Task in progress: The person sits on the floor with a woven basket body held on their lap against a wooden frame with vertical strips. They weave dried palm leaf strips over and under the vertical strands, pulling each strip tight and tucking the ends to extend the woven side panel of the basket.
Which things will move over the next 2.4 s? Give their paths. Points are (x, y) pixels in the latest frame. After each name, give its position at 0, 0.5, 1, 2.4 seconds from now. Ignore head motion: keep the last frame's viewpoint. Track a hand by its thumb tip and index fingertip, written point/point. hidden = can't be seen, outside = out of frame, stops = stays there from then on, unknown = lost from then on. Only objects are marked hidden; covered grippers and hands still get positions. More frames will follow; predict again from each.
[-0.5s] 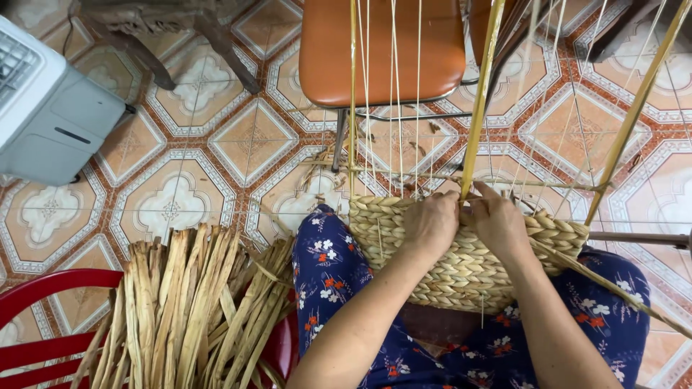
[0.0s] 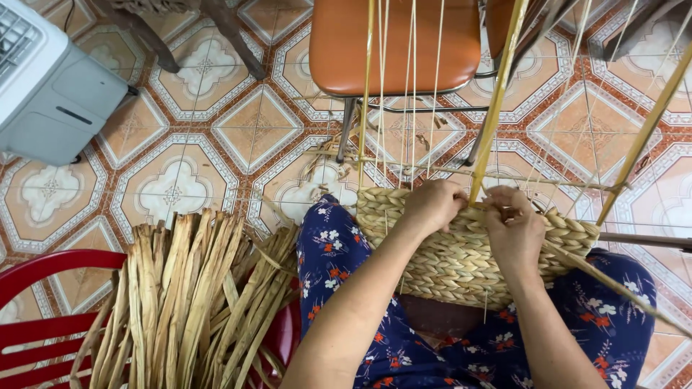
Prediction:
long dried palm leaf strip: (605, 281) (544, 233) (556, 241) (594, 277)
left hand: (461, 204)/(465, 206) (376, 222)/(380, 205) (249, 275)/(239, 274) (470, 200)/(462, 203)
right hand: (492, 208)/(492, 199) (558, 237)/(556, 230) (620, 264)/(604, 259) unknown

